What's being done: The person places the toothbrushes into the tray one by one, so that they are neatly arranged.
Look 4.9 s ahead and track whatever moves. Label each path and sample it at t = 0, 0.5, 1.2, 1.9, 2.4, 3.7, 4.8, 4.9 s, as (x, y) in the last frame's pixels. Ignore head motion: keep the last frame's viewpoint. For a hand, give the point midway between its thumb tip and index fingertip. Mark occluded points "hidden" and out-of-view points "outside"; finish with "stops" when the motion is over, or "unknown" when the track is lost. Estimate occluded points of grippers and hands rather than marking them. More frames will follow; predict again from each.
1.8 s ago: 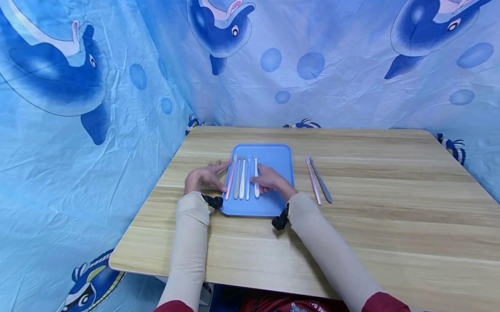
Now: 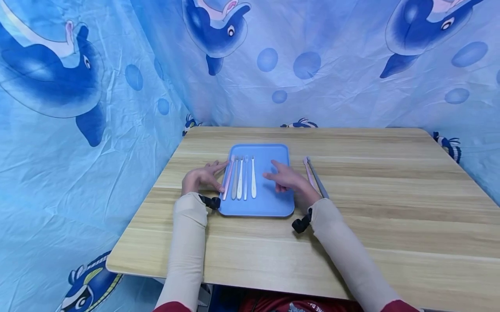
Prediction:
gray toothbrush: (318, 179) (318, 179) (318, 179) (318, 179) (321, 179) (324, 174) (308, 170) (306, 170)
right hand: (263, 167) (275, 162) (302, 161) (315, 171) (318, 172) (317, 165) (301, 162) (299, 162)

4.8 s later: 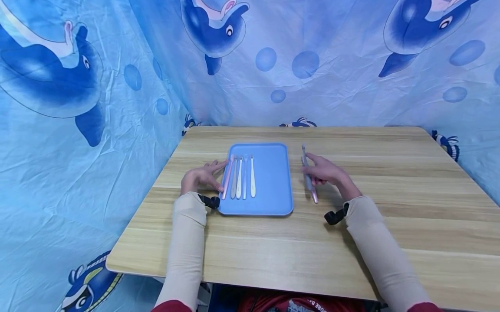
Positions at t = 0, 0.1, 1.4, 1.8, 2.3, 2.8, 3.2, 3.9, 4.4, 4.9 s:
gray toothbrush: (307, 169) (305, 169) (274, 172) (268, 174) (262, 175) stops
right hand: (300, 161) (298, 161) (268, 164) (261, 166) (256, 167) (253, 168) (252, 168) (252, 168) (252, 167) (258, 165)

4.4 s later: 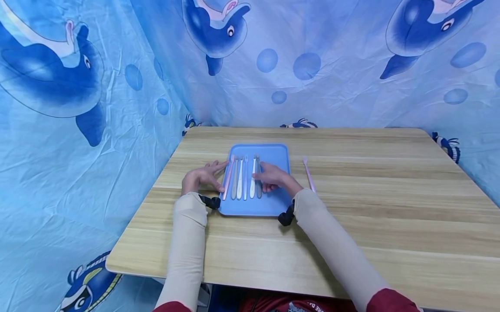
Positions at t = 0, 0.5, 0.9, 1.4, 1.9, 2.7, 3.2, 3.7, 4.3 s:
right hand: (253, 168) (259, 165) (266, 166) (285, 161) (306, 168) (305, 175) stops

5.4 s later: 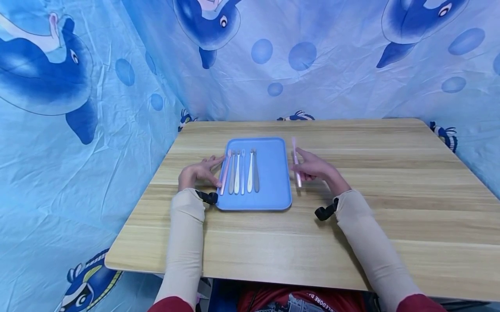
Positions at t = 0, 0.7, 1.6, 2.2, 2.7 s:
pink toothbrush: (297, 164) (279, 166) (267, 170) (264, 170) (262, 170)
right hand: (288, 157) (272, 161) (260, 164) (256, 165) (254, 165)

